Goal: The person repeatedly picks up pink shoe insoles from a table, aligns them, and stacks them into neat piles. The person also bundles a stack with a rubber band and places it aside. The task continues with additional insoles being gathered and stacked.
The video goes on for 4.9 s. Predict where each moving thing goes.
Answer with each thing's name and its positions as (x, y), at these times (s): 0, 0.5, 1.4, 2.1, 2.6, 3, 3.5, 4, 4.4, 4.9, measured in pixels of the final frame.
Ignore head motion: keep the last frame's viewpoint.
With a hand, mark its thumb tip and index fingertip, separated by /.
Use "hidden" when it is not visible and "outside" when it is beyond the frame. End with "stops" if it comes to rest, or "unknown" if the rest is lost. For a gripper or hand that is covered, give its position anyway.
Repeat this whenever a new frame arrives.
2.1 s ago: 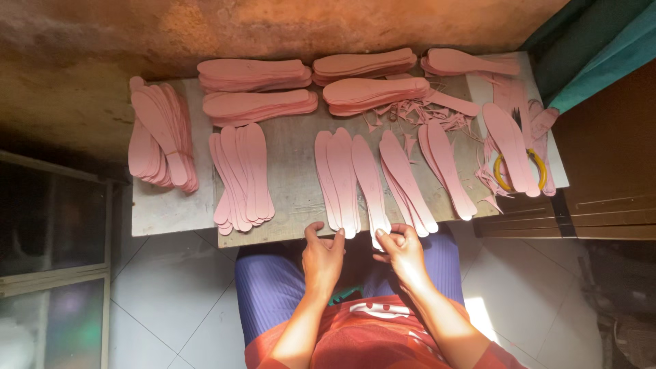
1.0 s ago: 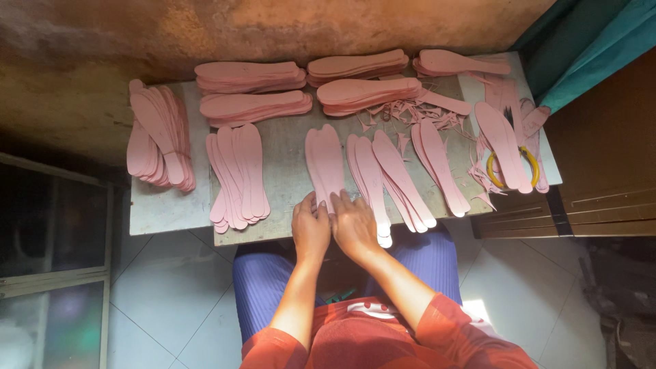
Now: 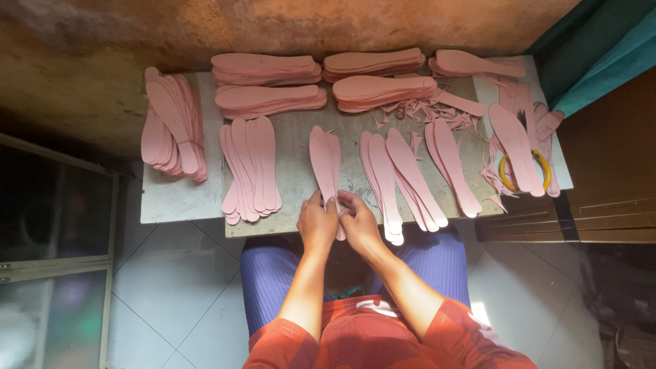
bunch of pink insoles: (327, 180) (327, 186) (350, 227) (358, 240) (357, 240) (360, 243) (371, 270) (286, 238) (284, 239) (263, 222)
left hand: (332, 200)/(319, 188) (308, 209)/(309, 185) (352, 234)/(358, 224) (344, 233)/(350, 226) (352, 238)/(348, 229) (345, 236)/(351, 231) (381, 273)/(378, 251) (261, 214)/(271, 206) (262, 218)/(274, 207) (236, 220)/(260, 207)
right hand: (342, 214)/(340, 192) (354, 206)/(361, 180) (360, 212)/(364, 203) (368, 219)/(366, 209) (365, 223)/(361, 213) (380, 215)/(375, 205) (363, 224)/(366, 216) (366, 243)/(373, 209) (351, 246)/(351, 224) (333, 218)/(335, 198)

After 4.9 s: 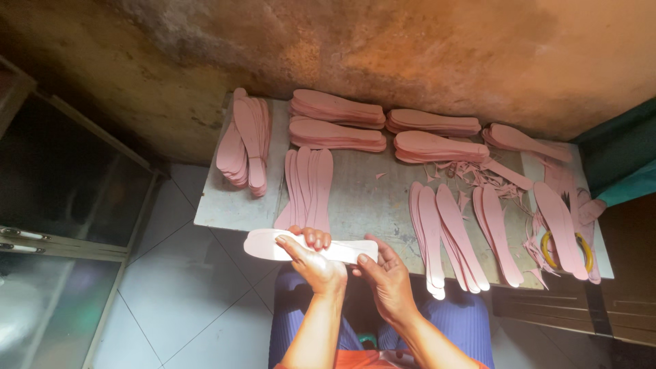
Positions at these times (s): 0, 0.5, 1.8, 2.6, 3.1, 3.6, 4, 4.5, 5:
bunch of pink insoles: (311, 247) (318, 227) (339, 129) stops
bunch of pink insoles: (426, 238) (426, 238) (426, 238) (411, 229) (396, 232) (394, 238) (391, 229) (390, 282) (361, 272)
left hand: (274, 239)/(297, 231) (286, 215)/(307, 213) (379, 240)/(377, 222) (367, 246)/(362, 232) (370, 192)/(347, 170) (374, 190)/(366, 196) (367, 225)/(352, 207) (385, 294)/(388, 283) (350, 245)/(352, 230)
right hand: (365, 258)/(367, 238) (376, 239)/(375, 221) (448, 214)/(447, 214) (405, 266)/(410, 278) (393, 271)/(410, 281) (391, 263)/(411, 272) (395, 265)/(391, 281) (425, 265)/(456, 229) (377, 301)/(377, 273)

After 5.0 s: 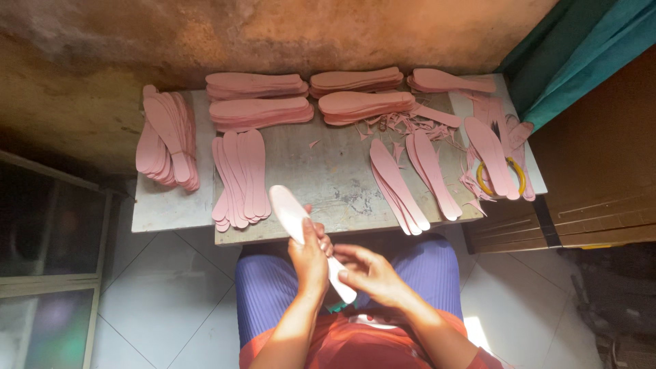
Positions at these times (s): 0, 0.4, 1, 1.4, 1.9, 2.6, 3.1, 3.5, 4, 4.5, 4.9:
bunch of pink insoles: (313, 244) (313, 225) (328, 193) (361, 76) stops
bunch of pink insoles: (397, 188) (397, 188) (397, 188) (397, 188) (397, 188) (397, 181) (375, 195) (364, 248) (360, 266) (363, 290) (319, 239)
left hand: (306, 221)/(308, 206) (287, 213)/(301, 199) (308, 197)/(319, 186) (354, 212)/(326, 185) (350, 218)/(334, 197) (344, 208)/(343, 197) (357, 200)/(345, 187) (359, 237)/(378, 236) (353, 249)/(372, 250) (381, 277)/(384, 284) (309, 214)/(315, 215)
right hand: (344, 267)/(341, 241) (352, 252)/(353, 233) (376, 204)/(374, 195) (398, 70)/(398, 67) (402, 77)/(407, 73) (403, 239)/(405, 216) (383, 254)/(388, 228) (388, 248)/(394, 233) (382, 239)/(392, 210) (375, 248)/(375, 223) (351, 285)/(364, 227)

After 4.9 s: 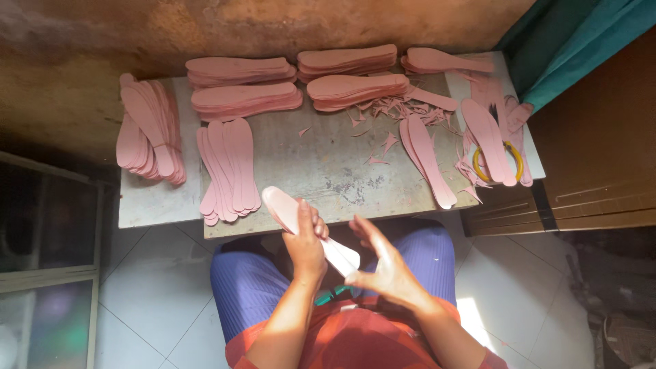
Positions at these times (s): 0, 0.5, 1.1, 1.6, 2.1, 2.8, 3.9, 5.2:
bunch of pink insoles: (312, 232) (307, 228) (310, 203) (360, 90) (355, 82) stops
small bunch of pink insoles: (425, 161) (425, 161) (425, 161) (425, 161) (425, 161) (414, 160) (450, 149) (450, 149)
left hand: (302, 204)/(308, 204) (275, 211)/(294, 213) (280, 197)/(297, 190) (347, 203)/(331, 185) (344, 204)/(332, 191) (333, 196)/(327, 186) (342, 188)/(333, 177) (253, 175)/(207, 173)
right hand: (346, 275)/(358, 216) (349, 264)/(345, 235) (367, 209)/(360, 199) (400, 83)/(398, 78) (416, 86)/(418, 74) (419, 207)/(432, 197) (434, 198)/(454, 176) (354, 266)/(352, 253)

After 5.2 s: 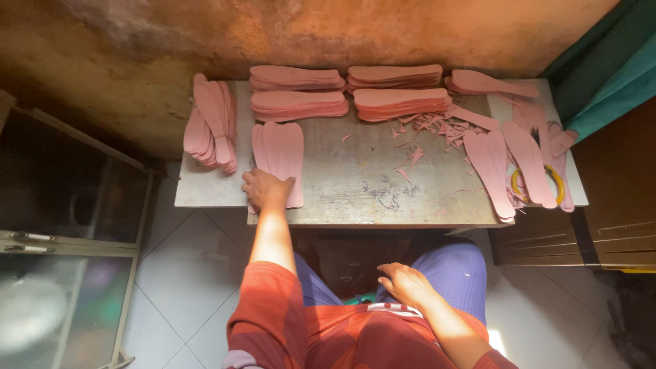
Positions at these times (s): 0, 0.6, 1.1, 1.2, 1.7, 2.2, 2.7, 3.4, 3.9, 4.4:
large fanned bunch of pink insoles: (277, 166) (334, 168) (342, 180) (345, 182) (352, 216) (345, 214) (334, 218) (359, 222) (355, 223) (348, 227)
few pink insoles: hidden hidden hidden hidden (400, 215) (394, 218) (363, 169) stops
few pink insoles: hidden hidden hidden hidden (392, 216) (387, 221) (404, 189) stops
left hand: (294, 179)/(254, 173) (342, 181)/(314, 173) (349, 195)/(337, 192) (352, 199)/(341, 196) (367, 232)/(368, 222) (362, 230)/(357, 224) (353, 231)/(345, 223) (361, 239)/(358, 227) (365, 239)/(357, 225) (364, 241)/(358, 231)
right hand: (381, 279)/(380, 267) (388, 277)/(388, 265) (389, 260)/(388, 252) (388, 242)/(390, 234) (384, 225)/(380, 221) (379, 230)/(376, 226) (403, 189)/(411, 179) (382, 220)/(374, 217) (381, 224)/(375, 219) (382, 224)/(374, 223)

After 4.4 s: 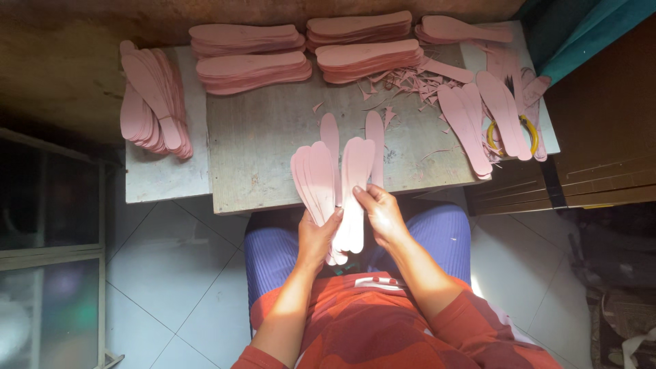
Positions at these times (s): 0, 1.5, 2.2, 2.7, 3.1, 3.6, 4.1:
large fanned bunch of pink insoles: (321, 200) (315, 194) (313, 197) (303, 197) (313, 197) (323, 200) (317, 199)
left hand: (340, 210)/(333, 201) (328, 207)/(319, 197) (323, 202)/(326, 197) (314, 204)/(310, 195) (317, 207)/(325, 193) (338, 210)/(332, 199) (316, 206)/(326, 197)
right hand: (357, 191)/(349, 190) (329, 193)/(331, 180) (357, 182)/(351, 181) (339, 188)/(334, 179) (356, 190)/(350, 186) (342, 202)/(339, 198) (382, 159)/(385, 150)

